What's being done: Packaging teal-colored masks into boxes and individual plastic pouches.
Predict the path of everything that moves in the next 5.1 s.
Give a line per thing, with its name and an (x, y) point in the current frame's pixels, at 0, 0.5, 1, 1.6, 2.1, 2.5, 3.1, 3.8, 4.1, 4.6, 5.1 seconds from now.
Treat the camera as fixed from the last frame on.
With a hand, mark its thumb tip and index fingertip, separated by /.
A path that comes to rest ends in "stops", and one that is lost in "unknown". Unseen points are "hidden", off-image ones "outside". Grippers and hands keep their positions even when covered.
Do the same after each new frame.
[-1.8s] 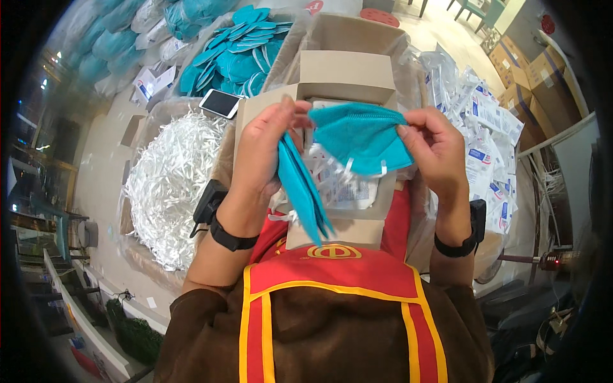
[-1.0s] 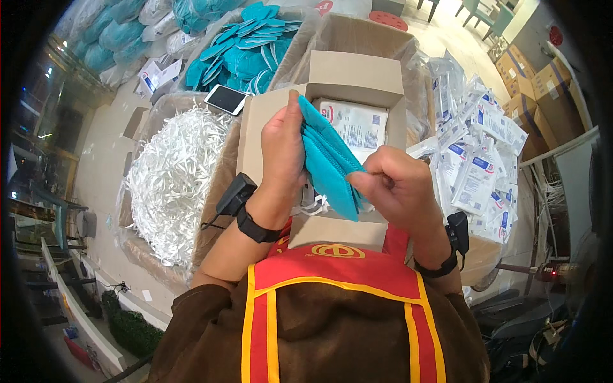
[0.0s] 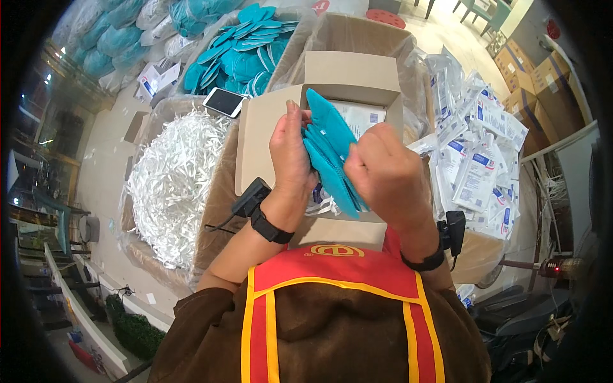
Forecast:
stack of teal masks with white ear loops: (330, 158) (330, 153) (330, 158) (336, 158) (326, 172) (325, 141) (354, 99) (351, 107) (348, 111) (362, 96) (342, 79)
single teal folded mask: (332, 124) (333, 123) (345, 145) (357, 149) hidden hidden hidden hidden hidden hidden hidden
left hand: (288, 104)/(310, 117) (282, 105)/(306, 113) (286, 97)/(296, 122) (291, 93)/(310, 103) (303, 94)/(318, 114) (293, 81)/(301, 100) (363, 125)/(347, 82) (363, 150)/(358, 99) (353, 155)/(347, 113) (362, 141)/(363, 114) (351, 117)/(345, 97)
right hand: (351, 155)/(362, 158) (352, 153)/(362, 155) (372, 159)/(377, 158) (366, 154)/(371, 147) (343, 172)/(350, 163) (334, 169)/(343, 125) (375, 110)/(384, 63) (384, 134)/(385, 81) (384, 139)/(386, 80) (394, 135)/(405, 45) (349, 163)/(336, 131)

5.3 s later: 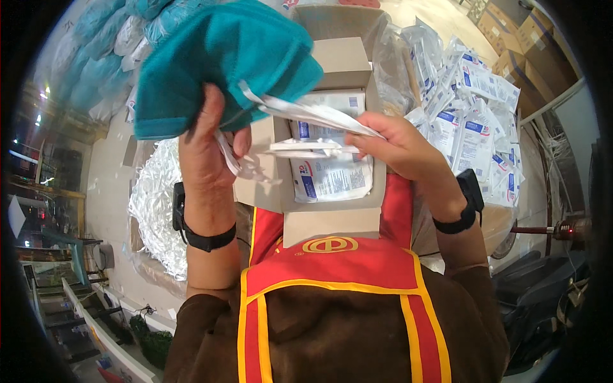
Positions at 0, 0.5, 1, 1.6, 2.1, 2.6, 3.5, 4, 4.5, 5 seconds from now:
stack of teal masks with white ear loops: (228, 67) (238, 77) (246, 75) (215, 91) (286, 227) (321, 211) (330, 233) (324, 225) (323, 225) (300, 230)
left hand: (206, 87)/(229, 81) (207, 91)/(242, 91) (218, 91)/(267, 91) (179, 129)/(261, 86) (288, 206)/(297, 171) (286, 206)/(299, 185) (308, 216)/(315, 200) (308, 212)/(316, 190) (305, 213)/(311, 190) (283, 223)/(281, 193)
right hand: (353, 143)/(344, 140) (388, 147)/(374, 148) (381, 111)/(375, 102) (334, 181)/(330, 184) (352, 176)/(349, 168) (358, 177)/(346, 160) (334, 193)/(328, 181) (338, 173)/(324, 159) (346, 179)/(346, 169) (390, 218)/(400, 208)

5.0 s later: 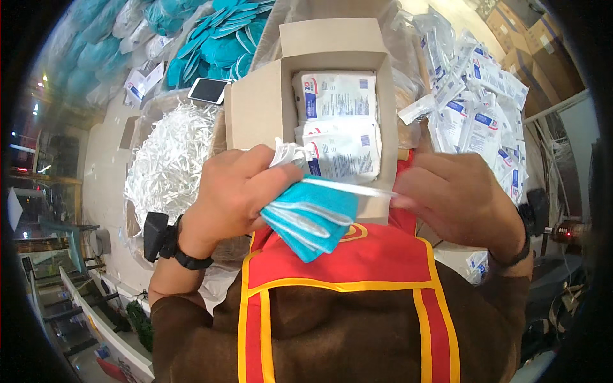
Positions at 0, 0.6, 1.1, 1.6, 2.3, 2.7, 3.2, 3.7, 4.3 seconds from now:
stack of teal masks with white ear loops: (311, 214) (310, 223) (315, 221) (299, 208) (314, 221) (317, 216) (314, 207) (238, 162) (318, 203)
left hand: (291, 206)/(291, 173) (293, 208)/(299, 187) (301, 203)/(310, 182) (275, 196)/(276, 172) (287, 209)/(295, 195) (292, 204)/(299, 188) (296, 194)/(302, 163) (237, 165)/(231, 145) (291, 185)/(300, 159)
right hand: (407, 204)/(417, 194) (416, 138)/(410, 137) (352, 184)/(348, 175) (419, 216)/(433, 213) (341, 133)/(323, 134) (330, 172)/(325, 172) (377, 208)/(380, 199) (499, 193)/(504, 192) (329, 163)/(330, 154)

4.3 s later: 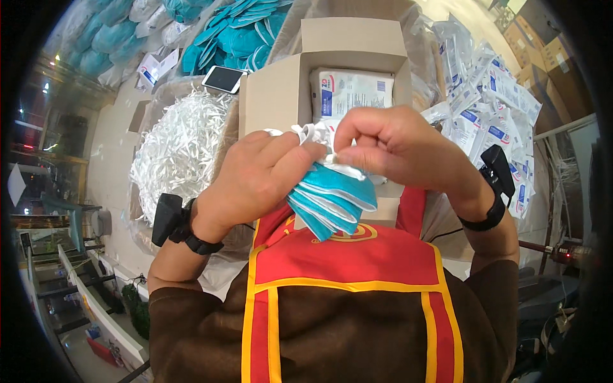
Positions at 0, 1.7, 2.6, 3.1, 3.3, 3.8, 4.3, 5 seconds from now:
stack of teal masks with white ear loops: (330, 199) (332, 210) (338, 212) (339, 215) (340, 214) (340, 214) (343, 216) (336, 204)
left hand: (304, 179)/(316, 153) (301, 186)/(318, 178) (313, 199)/(328, 175) (310, 186)/(323, 175) (312, 198)/(324, 174) (318, 192)/(326, 171) (323, 198)/(342, 175) (312, 192)/(321, 164)
right hand: (346, 160)/(347, 151) (487, 138)/(475, 149) (369, 165)/(367, 164) (352, 186)/(350, 164) (352, 170)/(346, 160) (353, 185)/(357, 163) (355, 160)/(357, 169) (410, 199)/(394, 170)

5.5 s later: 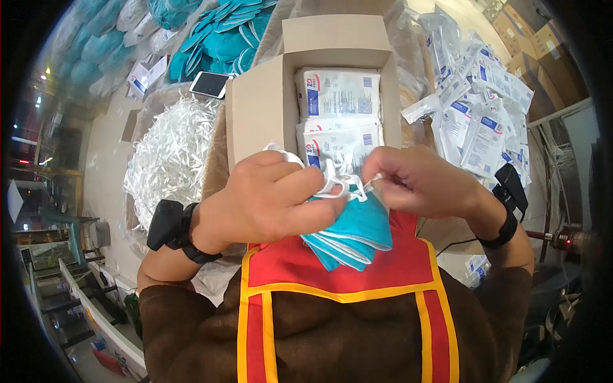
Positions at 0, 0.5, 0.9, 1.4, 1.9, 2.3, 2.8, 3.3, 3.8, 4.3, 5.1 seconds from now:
stack of teal masks with white ear loops: (349, 228) (329, 215) (299, 206) (335, 222) (337, 222) (314, 226) (176, 82) (200, 67) (192, 65) (203, 59) (348, 228)
left hand: (310, 208)/(334, 199) (298, 203)/(308, 175) (269, 195)/(274, 175) (300, 206)/(317, 196) (303, 203)/(313, 184) (276, 206)/(287, 187) (169, 104)/(196, 77) (200, 77)/(230, 66) (193, 75)/(216, 59) (200, 74)/(227, 56) (309, 207)/(333, 174)
right hand: (381, 185)/(376, 182) (391, 196)/(396, 188) (438, 222)/(441, 217) (389, 133)/(380, 135) (361, 181)/(363, 174) (433, 232)/(437, 224) (408, 116)/(402, 142) (303, 121)/(290, 163) (313, 158)/(306, 186) (317, 167)/(305, 179) (378, 191)/(388, 186)

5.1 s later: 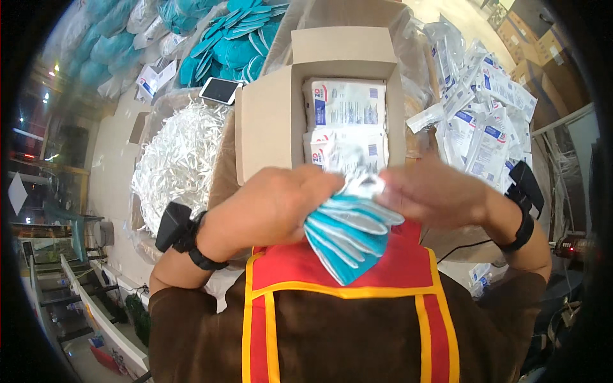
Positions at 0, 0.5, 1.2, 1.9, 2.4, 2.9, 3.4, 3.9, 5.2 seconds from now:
stack of teal masks with white ear loops: (351, 235) (281, 244) (242, 81) (224, 67) (290, 72) (262, 70) (265, 68) (316, 221) (202, 131)
left hand: (314, 214)/(338, 182) (257, 232)/(261, 208) (232, 97)/(260, 84) (216, 76)/(240, 70) (300, 89)/(271, 64) (260, 59)/(247, 38) (251, 61)/(245, 45) (294, 192)/(306, 160) (207, 135)/(206, 115)
right hand: (380, 199)/(390, 194) (443, 280)/(449, 272) (331, 124)/(318, 143) (312, 174)/(309, 187) (313, 168)/(294, 176) (320, 172)/(309, 186) (323, 180)/(313, 199) (365, 176)/(361, 185) (445, 276)/(443, 277)

